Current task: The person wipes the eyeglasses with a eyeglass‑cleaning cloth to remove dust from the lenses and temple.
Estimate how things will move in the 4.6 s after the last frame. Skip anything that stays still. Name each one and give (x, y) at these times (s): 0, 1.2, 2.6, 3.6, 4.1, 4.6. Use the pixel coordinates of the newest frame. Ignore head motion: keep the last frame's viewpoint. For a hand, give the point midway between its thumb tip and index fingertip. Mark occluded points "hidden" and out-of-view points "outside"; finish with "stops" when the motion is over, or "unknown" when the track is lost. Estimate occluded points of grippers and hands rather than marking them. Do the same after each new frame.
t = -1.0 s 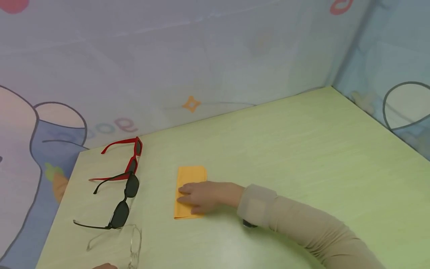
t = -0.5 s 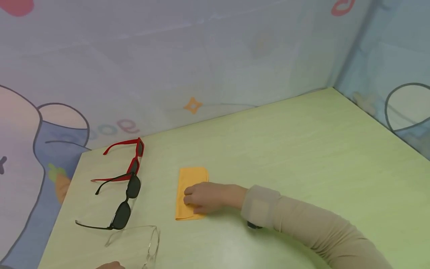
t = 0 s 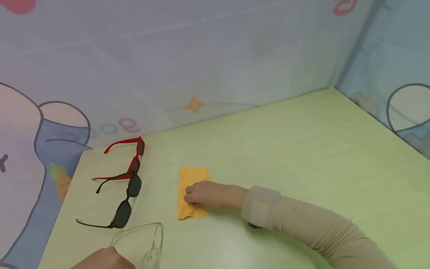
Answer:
thin metal-framed clear eyeglasses: hidden (176, 190) (207, 172) (223, 170) (221, 171) (219, 172)
yellow cleaning cloth: (193, 193) (219, 196) (209, 172) (212, 171) (216, 172) (224, 170)
right hand: (194, 200) (224, 198) (212, 164) (206, 175) (206, 182) (219, 175)

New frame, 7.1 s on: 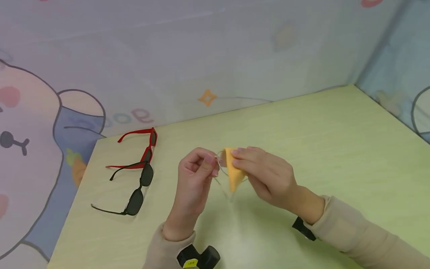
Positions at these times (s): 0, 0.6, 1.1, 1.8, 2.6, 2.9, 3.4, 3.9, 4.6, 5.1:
thin metal-framed clear eyeglasses: (234, 169) (234, 170) (233, 171) (237, 171) (239, 172) (243, 170) (235, 168) (236, 169) stops
yellow cleaning cloth: (235, 167) (236, 171) (234, 171) (235, 168) (239, 169) (250, 159) (250, 170) (247, 174) (259, 181) (254, 174)
left hand: (213, 158) (217, 159) (213, 157) (214, 157) (213, 153) (210, 154) (202, 150) (205, 151) stops
right hand: (235, 163) (232, 165) (232, 174) (235, 162) (240, 163) (260, 140) (254, 163) (249, 170) (261, 186) (255, 172)

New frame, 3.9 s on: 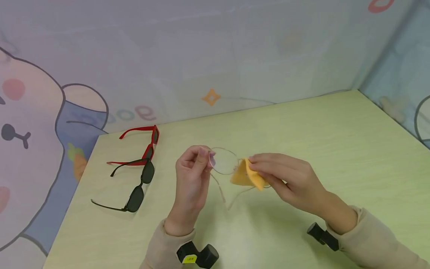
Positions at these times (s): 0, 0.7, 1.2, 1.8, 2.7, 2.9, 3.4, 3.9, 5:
yellow cleaning cloth: (249, 174) (261, 182) (256, 175) (259, 177) (261, 190) (264, 188) (254, 183) (261, 189) (256, 186)
right hand: (251, 170) (263, 186) (257, 172) (261, 175) (262, 193) (265, 192) (255, 180) (260, 194) (255, 186)

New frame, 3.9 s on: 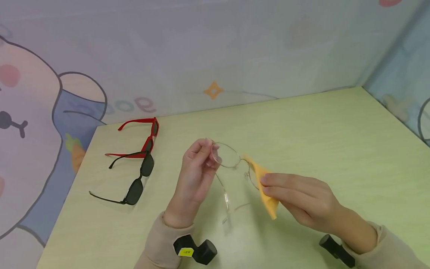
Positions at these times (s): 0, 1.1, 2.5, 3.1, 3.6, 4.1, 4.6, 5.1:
thin metal-framed clear eyeglasses: (241, 169) (241, 169) (249, 178) (249, 181) (249, 170) (250, 177) (253, 168) (252, 168)
yellow cleaning cloth: (265, 186) (260, 183) (268, 196) (275, 199) (272, 174) (289, 157) (297, 153) (295, 155)
left hand: (210, 143) (214, 142) (220, 149) (223, 151) (222, 146) (230, 155) (214, 149) (215, 144)
right hand: (264, 191) (258, 183) (264, 172) (263, 185) (271, 180) (269, 181) (276, 175) (274, 175)

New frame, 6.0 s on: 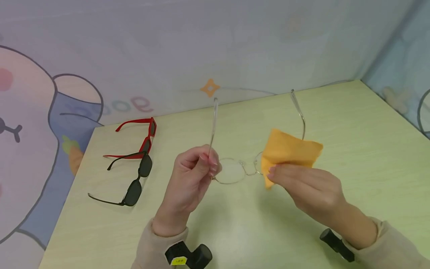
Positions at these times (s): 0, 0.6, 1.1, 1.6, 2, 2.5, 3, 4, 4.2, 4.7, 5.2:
thin metal-framed clear eyeglasses: (254, 160) (250, 154) (253, 159) (255, 167) (256, 163) (256, 159) (253, 164) (250, 161) (246, 159) (242, 159) (246, 162)
yellow cleaning cloth: (288, 155) (235, 170) (239, 177) (237, 182) (238, 177) (235, 178) (238, 184) (258, 164) (257, 164) (260, 175) (258, 161)
left hand: (210, 160) (210, 156) (209, 151) (213, 158) (216, 161) (217, 161) (212, 154) (213, 160) (208, 156) (201, 148) (211, 165)
right hand: (267, 174) (227, 176) (229, 185) (231, 187) (230, 183) (225, 182) (230, 183) (250, 167) (247, 167) (255, 172) (252, 163)

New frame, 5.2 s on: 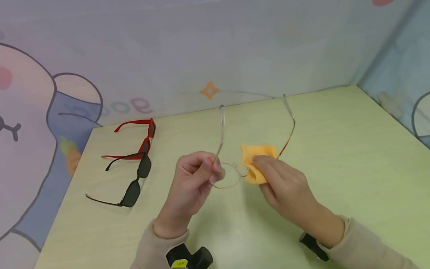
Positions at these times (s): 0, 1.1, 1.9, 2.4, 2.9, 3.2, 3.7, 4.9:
thin metal-framed clear eyeglasses: (247, 163) (247, 164) (238, 160) (240, 161) (245, 163) (246, 162) (240, 160) (255, 174)
yellow cleaning cloth: (257, 162) (257, 164) (250, 167) (251, 169) (255, 166) (257, 165) (261, 173) (319, 161)
left hand: (213, 165) (216, 163) (203, 149) (206, 152) (212, 157) (213, 157) (200, 148) (225, 152)
right hand: (252, 165) (251, 168) (245, 170) (244, 172) (249, 170) (250, 168) (254, 173) (320, 153)

